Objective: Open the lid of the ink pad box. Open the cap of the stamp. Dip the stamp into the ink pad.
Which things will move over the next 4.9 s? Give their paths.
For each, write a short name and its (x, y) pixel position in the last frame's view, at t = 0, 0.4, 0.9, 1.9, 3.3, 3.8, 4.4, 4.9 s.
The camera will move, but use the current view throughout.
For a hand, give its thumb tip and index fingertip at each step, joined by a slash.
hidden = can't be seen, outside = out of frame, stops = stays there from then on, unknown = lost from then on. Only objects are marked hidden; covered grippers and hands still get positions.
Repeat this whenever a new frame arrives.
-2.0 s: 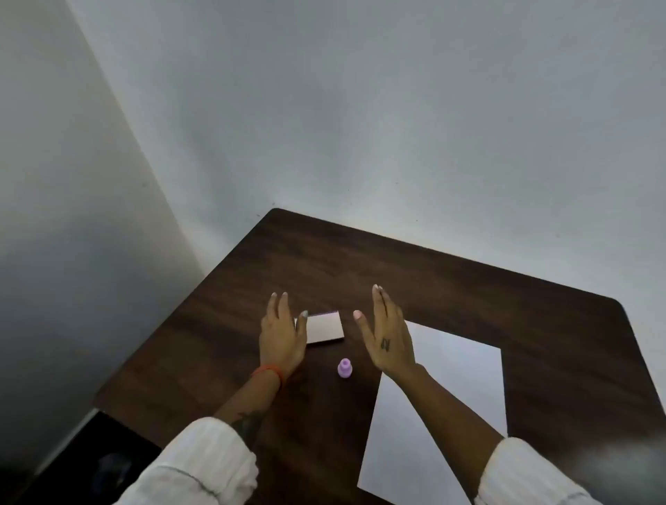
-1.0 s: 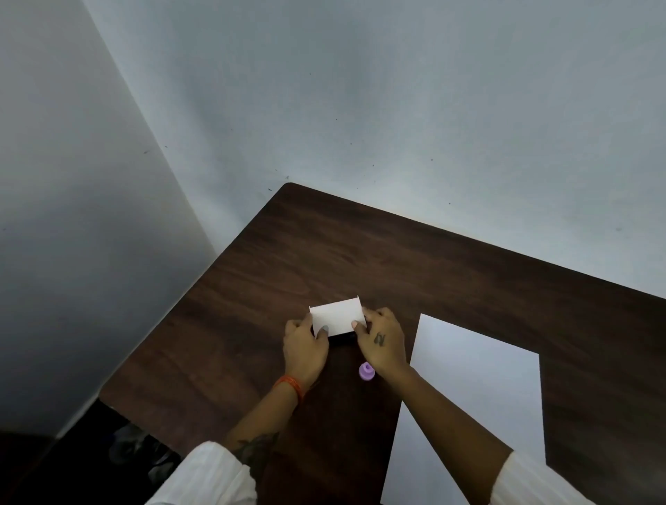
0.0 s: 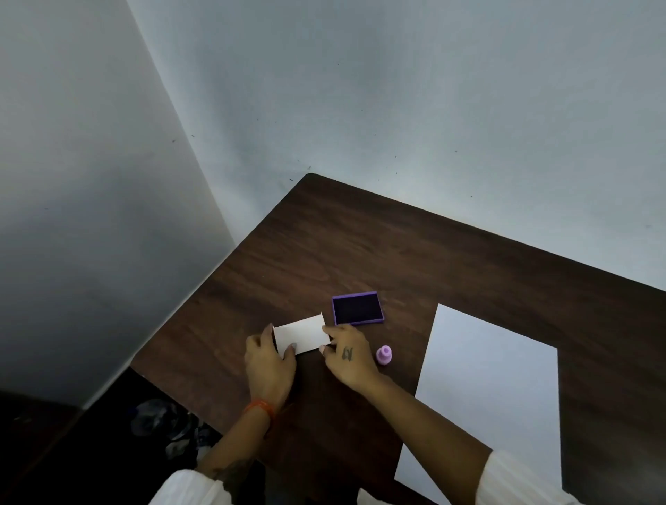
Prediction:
small lilac stamp: (385, 353) (385, 353) (383, 354) (395, 350) (375, 313) (345, 313) (344, 313) (349, 298)
left hand: (294, 344)/(269, 323) (385, 358)/(367, 308) (379, 358)/(380, 345) (390, 361)/(387, 339) (349, 325)/(334, 286) (351, 320)/(338, 287) stops
right hand: (321, 346)/(324, 319) (377, 332)/(398, 305) (375, 351)/(378, 352) (391, 342)/(391, 340) (372, 315)/(372, 306) (345, 311)/(339, 303) (347, 318)/(339, 301) (353, 298)/(352, 302)

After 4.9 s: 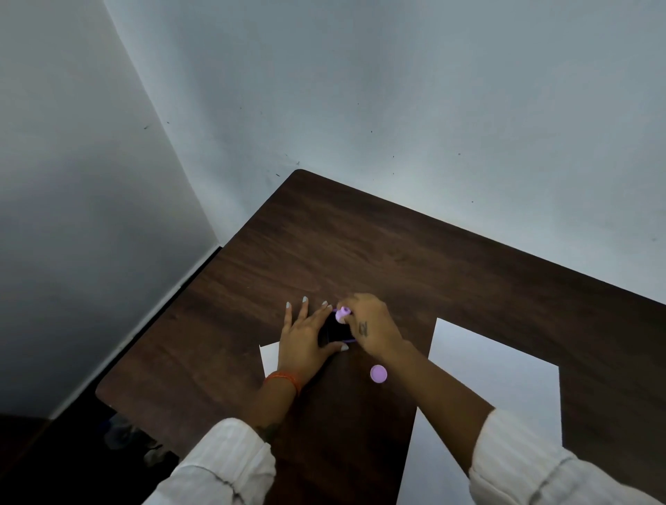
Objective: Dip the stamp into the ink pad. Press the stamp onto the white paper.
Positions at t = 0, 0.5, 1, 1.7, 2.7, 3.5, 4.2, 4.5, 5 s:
small lilac stamp: (343, 314) (341, 320) (338, 325) (347, 325) (368, 308) (501, 363) (458, 327) (451, 325) (446, 325)
left hand: (346, 339)/(332, 300) (340, 337)/(331, 300) (341, 338)/(329, 300) (345, 340)/(330, 300) (346, 340)/(331, 300) (440, 381)/(444, 327) (441, 387)/(442, 332) stops
right hand: (348, 315)/(347, 318) (336, 336)/(338, 307) (338, 338)/(339, 308) (349, 325)/(347, 320) (363, 310)/(363, 301) (507, 372)/(484, 358) (456, 324)/(464, 315) (445, 324)/(455, 316) (441, 325)/(449, 315)

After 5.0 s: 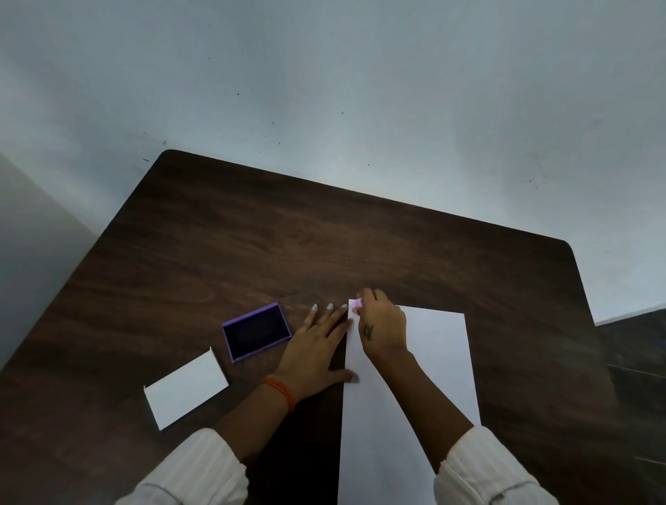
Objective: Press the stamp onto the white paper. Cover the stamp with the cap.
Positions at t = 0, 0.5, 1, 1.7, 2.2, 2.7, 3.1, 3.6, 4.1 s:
small lilac stamp: (358, 305) (356, 307) (353, 307) (407, 317) (365, 378) (348, 393) (331, 393) (318, 404) (314, 412)
round lilac stamp cap: (291, 381) (291, 381) (291, 381) (291, 381) (291, 381) (292, 380) (299, 390) (303, 404) (300, 416)
left hand: (361, 372)/(354, 311) (361, 372)/(353, 310) (362, 373)/(354, 311) (362, 365)/(349, 303) (305, 403)/(293, 350) (300, 386)/(292, 361) (302, 398)/(302, 371) (306, 410)/(307, 380) (306, 419)/(308, 397)
right hand: (352, 306)/(360, 293) (351, 308)/(358, 294) (353, 309)/(356, 301) (406, 317)/(400, 313) (369, 375)/(359, 374) (351, 391)/(343, 387) (322, 389)/(327, 377) (305, 399)/(315, 382) (304, 406)/(313, 384)

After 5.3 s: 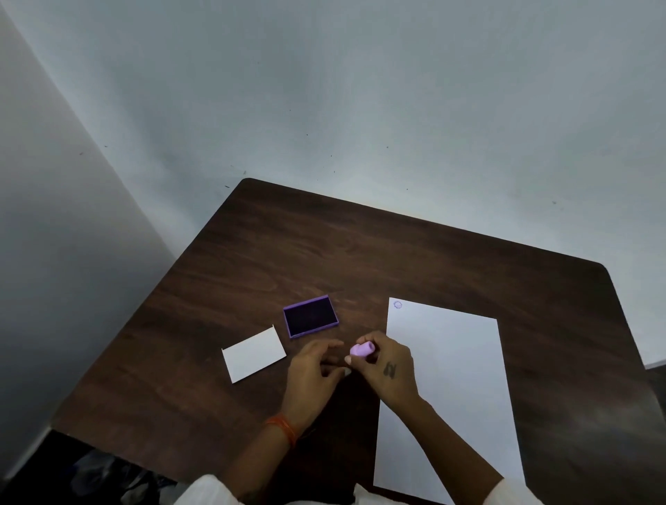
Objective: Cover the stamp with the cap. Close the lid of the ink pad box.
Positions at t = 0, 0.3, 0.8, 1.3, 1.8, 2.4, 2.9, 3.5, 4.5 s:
white ink pad lid: (254, 354) (254, 354) (259, 351) (256, 352) (285, 323) (313, 320) stops
left hand: (347, 365)/(344, 339) (339, 369)/(336, 339) (265, 350)/(250, 325) (237, 364)/(220, 348) (251, 331)/(244, 311) (286, 329)/(281, 311) stops
right hand: (348, 353)/(355, 350) (345, 347)/(353, 353) (286, 347)/(295, 322) (272, 356)/(279, 335) (307, 327)/(311, 313) (335, 314)/(337, 305) (334, 316)/(336, 307) (332, 314)/(335, 304) (332, 309)/(334, 305)

